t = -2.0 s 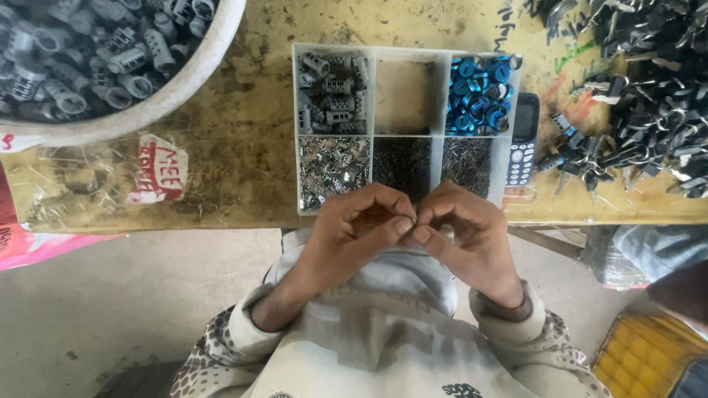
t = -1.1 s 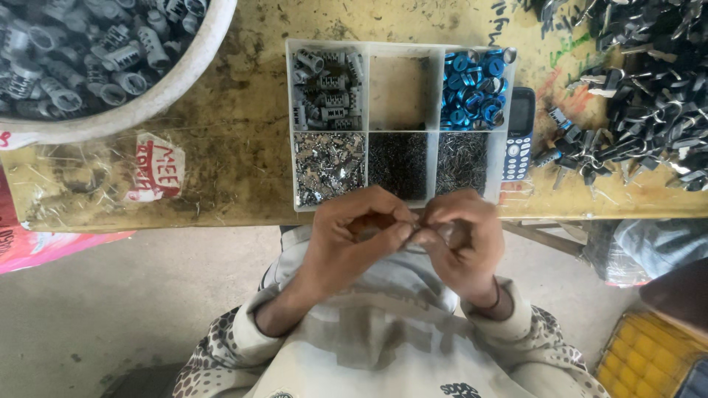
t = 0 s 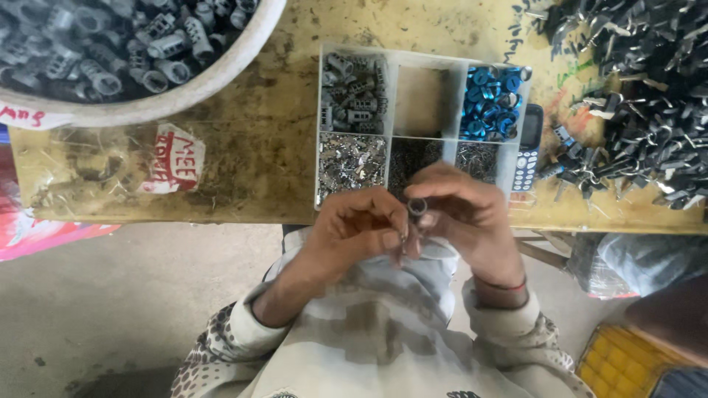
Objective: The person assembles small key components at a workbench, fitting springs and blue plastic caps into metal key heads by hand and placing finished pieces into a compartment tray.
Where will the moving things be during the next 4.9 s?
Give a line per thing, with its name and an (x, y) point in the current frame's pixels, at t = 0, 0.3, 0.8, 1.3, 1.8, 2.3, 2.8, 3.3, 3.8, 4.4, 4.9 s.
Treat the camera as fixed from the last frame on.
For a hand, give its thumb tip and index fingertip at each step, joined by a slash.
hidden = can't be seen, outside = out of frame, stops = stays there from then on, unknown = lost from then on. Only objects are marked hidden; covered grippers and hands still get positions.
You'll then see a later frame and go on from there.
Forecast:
bunch of black-headed keys with lock cylinders: (575, 164) (575, 164) (575, 164) (575, 164) (575, 164) (575, 164) (575, 164) (575, 164) (583, 164) (537, 213) (482, 247)
grey slotted lock cylinder: (417, 207) (420, 216) (419, 209) (427, 223) (425, 210) (427, 206) (433, 218) (439, 255) (421, 229) hidden hidden
blue cap: hidden hidden hidden hidden (495, 116) (489, 168) (437, 218) (442, 256) (429, 232) (451, 237) hidden
left hand: (393, 237)/(400, 230) (404, 222)/(401, 221) (422, 227)/(415, 209) (418, 232)/(426, 225) (411, 209)/(417, 211) (419, 215)/(426, 211) (423, 244)/(431, 226) (440, 266)/(451, 239) (425, 242)/(435, 218) (436, 247)/(452, 220) (456, 262)/(458, 200)
right hand: (421, 220)/(417, 195) (440, 210)/(422, 197) (427, 216)/(427, 197) (505, 108)/(509, 104) (495, 114)/(504, 111) (495, 182)/(498, 153) (449, 224)/(443, 211) (448, 254)/(452, 220) (573, 181)/(573, 174) (482, 251)/(493, 222) (535, 234)/(562, 196)

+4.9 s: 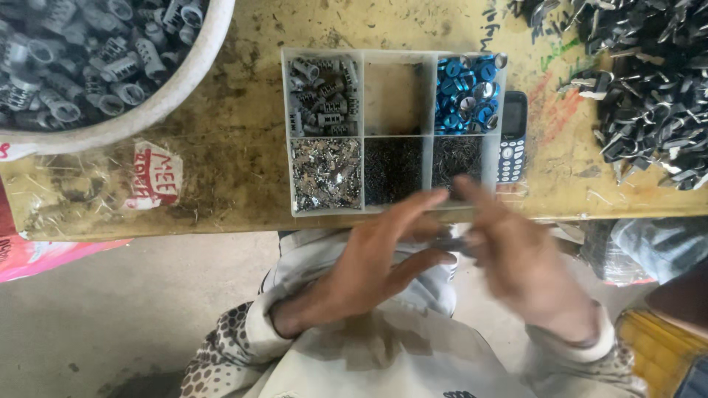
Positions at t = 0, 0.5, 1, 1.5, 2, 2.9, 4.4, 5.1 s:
bunch of black-headed keys with lock cylinders: (467, 243) (566, 138) stops
left hand: (439, 261)/(433, 197) (334, 189)/(327, 183) (321, 195)/(315, 183) (319, 194)/(319, 182) (312, 194)/(314, 181) (403, 247)/(407, 230) (403, 247)/(410, 236) (393, 258)/(398, 250)
right hand: (523, 226)/(546, 186) (448, 175)/(440, 168) (395, 187)/(398, 176) (407, 182)/(404, 171) (404, 185)/(405, 176) (417, 244)/(412, 235) (428, 251)/(425, 237) (406, 260)/(409, 250)

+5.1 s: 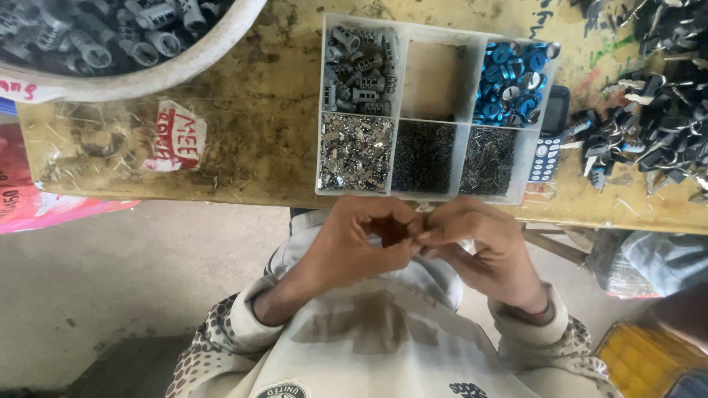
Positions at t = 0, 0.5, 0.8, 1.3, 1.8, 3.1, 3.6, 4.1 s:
grey slotted lock cylinder: hidden hidden hidden hidden (379, 76) (427, 201) (435, 213) (427, 201)
blue cap: hidden hidden hidden hidden hidden hidden (511, 96) (482, 157)
left hand: (412, 249)/(418, 241) (401, 260)/(404, 253) (405, 272)/(408, 264) (412, 267)/(416, 259) (414, 261)/(417, 256) (420, 220)/(422, 207) (420, 218)/(428, 204) (413, 203)/(420, 198)
right hand: (425, 252)/(431, 242) (401, 151)/(400, 138) (364, 137)/(369, 127) (393, 92)/(398, 82) (384, 85)/(388, 67) (433, 220)/(435, 198) (521, 87)/(534, 86) (486, 170)/(488, 148)

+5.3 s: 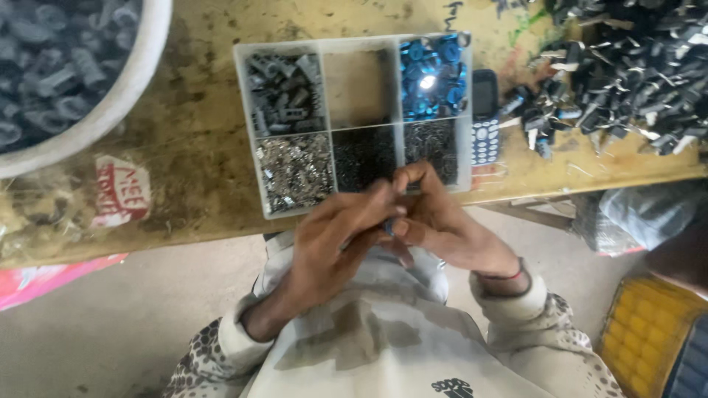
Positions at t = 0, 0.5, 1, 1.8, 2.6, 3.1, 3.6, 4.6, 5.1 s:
bunch of black-headed keys with lock cylinders: (542, 111) (544, 107) (561, 186) (469, 217) (557, 119) stops
grey slotted lock cylinder: (385, 227) (380, 225) (389, 224) (420, 233) hidden hidden hidden hidden hidden
small silver metal plate: hidden hidden hidden hidden hidden (293, 184) (360, 181) (384, 195) (374, 182)
left hand: (389, 235)/(388, 198) (386, 236)/(390, 213) (399, 233)/(405, 208) (414, 253)/(421, 207) (311, 190)/(304, 189) (299, 192)/(288, 177) (353, 194)/(352, 177) (376, 200)/(378, 190) (364, 184)/(368, 182)
right hand: (399, 225)/(397, 190) (520, 128)/(524, 114) (587, 199)/(624, 185) (430, 251)/(426, 197) (371, 177)/(377, 167) (375, 169)/(379, 162) (382, 175)/(374, 181) (395, 187)/(395, 174) (383, 174)/(377, 153)

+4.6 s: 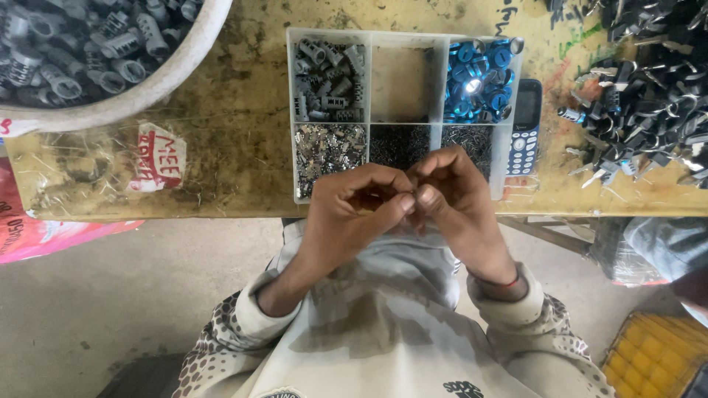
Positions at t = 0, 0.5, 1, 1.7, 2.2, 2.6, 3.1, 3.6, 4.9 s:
grey slotted lock cylinder: hidden hidden hidden hidden hidden hidden hidden (335, 82) (412, 206)
small silver metal plate: (414, 196) (405, 181) (386, 176) (386, 186) (413, 208) (416, 212) hidden hidden (403, 210)
left hand: (406, 200)/(408, 190) (394, 182)/(398, 181) (376, 176)/(379, 169) (378, 187)/(380, 182) (403, 209)/(409, 202) (404, 214)/(404, 205) (379, 246)/(383, 238) (396, 245)/(402, 235) (395, 215)/(390, 214)
right hand: (425, 189)/(426, 176) (413, 174)/(411, 153) (467, 174)/(471, 167) (480, 166)/(483, 158) (419, 224)/(422, 213) (426, 220)/(427, 209) (392, 248)/(397, 236) (333, 84)/(340, 70) (423, 203)/(414, 189)

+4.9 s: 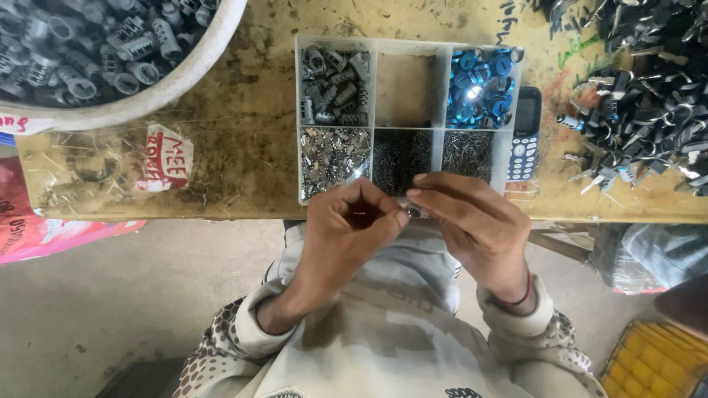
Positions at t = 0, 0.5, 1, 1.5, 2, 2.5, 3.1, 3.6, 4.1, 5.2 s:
bunch of black-headed keys with lock cylinders: (600, 148) (600, 148) (600, 148) (600, 148) (600, 148) (600, 148) (591, 147) (627, 183) (530, 225) (601, 137)
grey slotted lock cylinder: (415, 210) (413, 209) (414, 218) (417, 214) (420, 196) (418, 217) (421, 231) (417, 215) hidden hidden
blue cap: hidden hidden hidden (498, 88) (486, 162) (423, 218) (430, 234) (426, 217) hidden hidden
left hand: (399, 219)/(394, 218) (415, 229)/(411, 200) (408, 228)/(411, 215) (409, 220)/(415, 212) (408, 211)/(420, 203) (411, 230)/(423, 210) (427, 246)/(431, 219) (423, 225)/(440, 199) (432, 252)/(446, 228) (334, 185)/(333, 175)
right hand: (426, 207)/(417, 193) (414, 229)/(428, 203) (483, 99)/(491, 94) (492, 91)/(509, 83) (481, 183)/(492, 149) (437, 226)/(439, 203) (588, 125)/(601, 114) (673, 196)/(659, 184) (455, 256)/(450, 207) (401, 186)/(406, 172)

